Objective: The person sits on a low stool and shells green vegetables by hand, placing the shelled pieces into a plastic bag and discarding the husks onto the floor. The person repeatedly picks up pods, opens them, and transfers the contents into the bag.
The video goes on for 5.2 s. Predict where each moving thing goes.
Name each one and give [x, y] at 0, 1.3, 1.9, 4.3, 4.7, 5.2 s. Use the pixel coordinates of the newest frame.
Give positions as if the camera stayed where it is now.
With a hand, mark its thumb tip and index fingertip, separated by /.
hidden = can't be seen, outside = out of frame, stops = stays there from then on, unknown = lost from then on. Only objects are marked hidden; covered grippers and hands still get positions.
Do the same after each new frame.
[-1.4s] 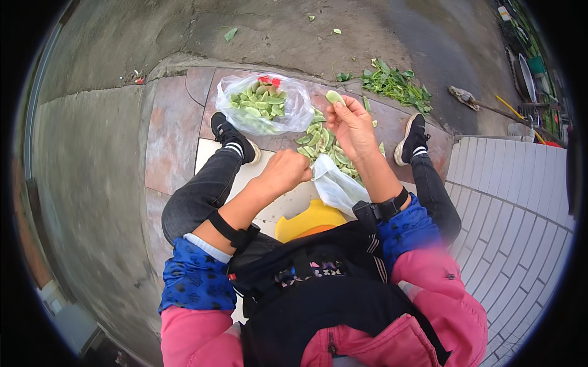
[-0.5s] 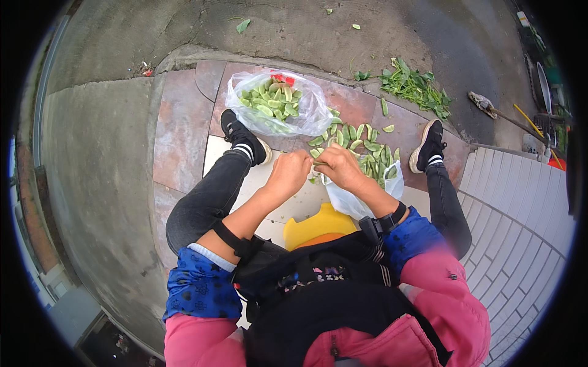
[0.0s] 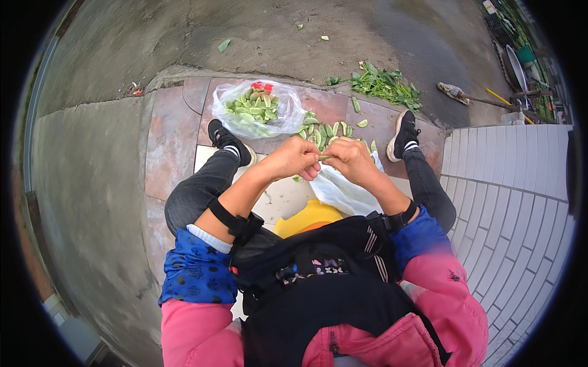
flat green bean pod: [324, 158] [320, 131] hidden hidden hidden hidden
flat green bean pod: hidden hidden hidden [345, 129] [343, 119] [319, 148]
left hand: [318, 158]/[320, 163] [301, 128]/[306, 135] [289, 185]/[284, 183] [322, 138]/[328, 146] [304, 180]/[301, 163] [311, 139]/[313, 140]
right hand: [328, 162]/[330, 157] [322, 133]/[325, 128] [321, 136]/[323, 134] [353, 130]/[359, 123] [351, 123]/[353, 114] [322, 134]/[308, 133]

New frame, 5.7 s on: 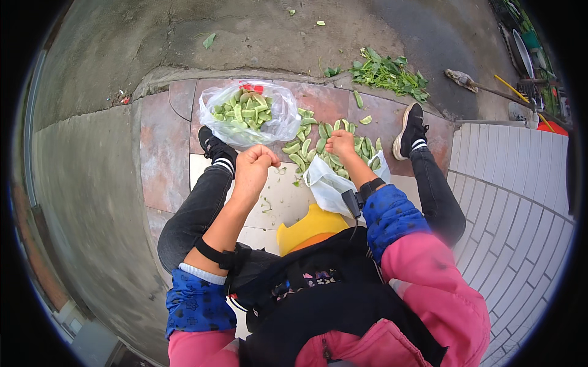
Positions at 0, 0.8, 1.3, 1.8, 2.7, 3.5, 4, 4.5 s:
flat green bean pod: hidden [311, 159] [331, 197] [338, 159] hidden hidden hidden hidden
flat green bean pod: hidden hidden hidden hidden hidden [321, 151] [326, 171] [331, 190]
left hand: [269, 162]/[274, 156] [295, 166]/[298, 155] [312, 179]/[317, 176] [324, 180]/[323, 177] [286, 200]/[281, 196] [290, 183]/[290, 176] [306, 176]/[307, 171] [308, 170]/[308, 167]
right hand: [329, 136]/[328, 133] [317, 156]/[316, 155] [337, 198]/[332, 193] [336, 165]/[344, 157] [285, 115]/[283, 122] [322, 152]/[323, 149] [325, 169]/[324, 168] [337, 189]/[327, 185]

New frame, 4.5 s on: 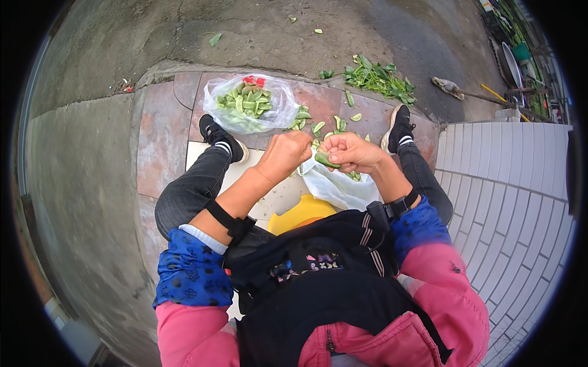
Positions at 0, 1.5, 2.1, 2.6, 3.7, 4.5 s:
flat green bean pod: [326, 160] [306, 145] hidden hidden hidden hidden
flat green bean pod: hidden hidden hidden [296, 122] [327, 121] [296, 87]
left hand: [305, 145]/[306, 142] [279, 131]/[274, 134] [281, 177]/[278, 171] [288, 140]/[289, 146] [315, 149]/[312, 151] [287, 166]/[280, 168]
right hand: [332, 157]/[322, 156] [309, 143]/[311, 145] [311, 122]/[311, 118] [307, 126]/[301, 119] [333, 120]/[332, 109] [299, 89]/[301, 86]

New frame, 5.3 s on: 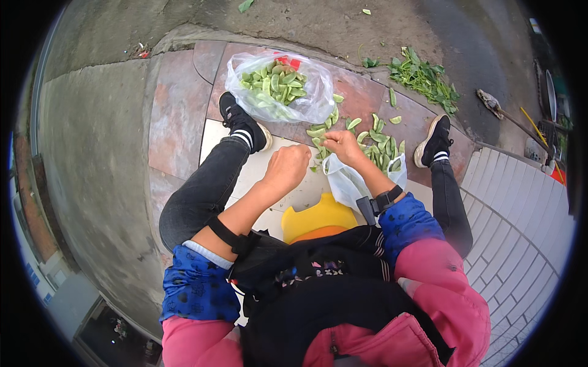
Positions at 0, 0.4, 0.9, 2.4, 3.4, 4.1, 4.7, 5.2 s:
flat green bean pod: [323, 141] [345, 167] [376, 164] hidden hidden hidden hidden hidden
mottled pale green bean pod: hidden hidden hidden hidden [354, 158] [353, 181] [355, 171] [360, 179]
left hand: [309, 159]/[305, 160] [331, 167]/[330, 165] [329, 169]/[325, 169] [314, 180]/[309, 167] [336, 163]/[337, 157] [325, 157]/[320, 154] [332, 167]/[336, 161] [332, 159]/[330, 157]
right hand: [326, 143]/[325, 140] [343, 167]/[341, 172] [369, 150]/[359, 162] [319, 143]/[321, 141] [365, 144]/[350, 152] [356, 165]/[347, 179] [352, 167]/[351, 175] [367, 185]/[353, 174]

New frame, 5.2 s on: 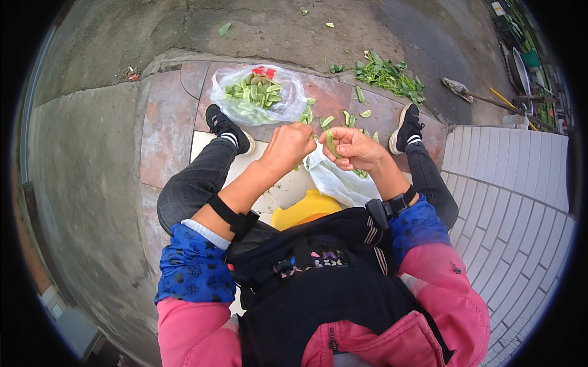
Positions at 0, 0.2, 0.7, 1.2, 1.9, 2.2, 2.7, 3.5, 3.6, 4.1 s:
mottled pale green bean pod: [332, 144] [341, 118] [306, 131] hidden hidden hidden hidden hidden hidden hidden
flat green bean pod: hidden hidden hidden hidden [274, 118] [262, 114] hidden hidden hidden hidden
flat green bean pod: hidden hidden hidden hidden hidden hidden hidden [314, 114] [316, 116] [325, 130]
left hand: [307, 137]/[306, 137] [289, 152]/[288, 150] [300, 134]/[299, 131] [284, 172]/[276, 173] [293, 172]/[287, 166] [291, 172]/[285, 166] [291, 167]/[287, 160] [311, 123]/[312, 125] [311, 123]/[313, 125] [306, 132]/[309, 128]
right hand: [338, 147]/[326, 142] [337, 125]/[335, 119] [309, 128]/[307, 126] [304, 104]/[307, 106] [278, 127]/[279, 122] [276, 117]/[272, 114] [277, 99]/[278, 95] [318, 113]/[316, 109] [321, 114]/[317, 110] [330, 121]/[328, 122]

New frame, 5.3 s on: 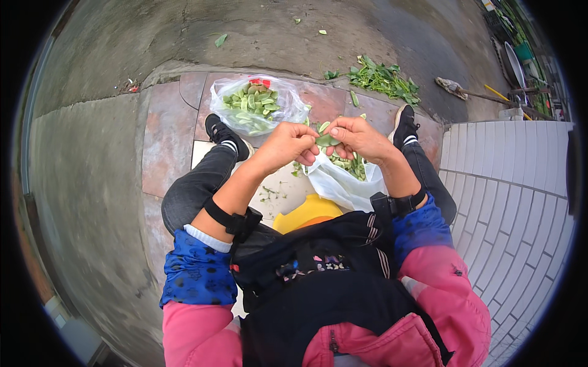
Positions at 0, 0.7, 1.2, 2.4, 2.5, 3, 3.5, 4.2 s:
flat green bean pod: [327, 140] [318, 122] [324, 118] [338, 118] [337, 117] [330, 126] [316, 119] hidden
left hand: [312, 139]/[318, 143] [303, 121]/[309, 123] [315, 124]/[315, 124] [322, 157]/[322, 153] [324, 141]/[328, 138] [312, 134]/[322, 137] [301, 123]/[309, 126] [283, 188]/[279, 188]
right hand: [331, 130]/[325, 136] [327, 121]/[320, 118] [329, 121]/[327, 119] [342, 120]/[339, 108] [339, 122]/[338, 110] [326, 132]/[328, 123] [318, 124]/[318, 115] [310, 99]/[310, 95]

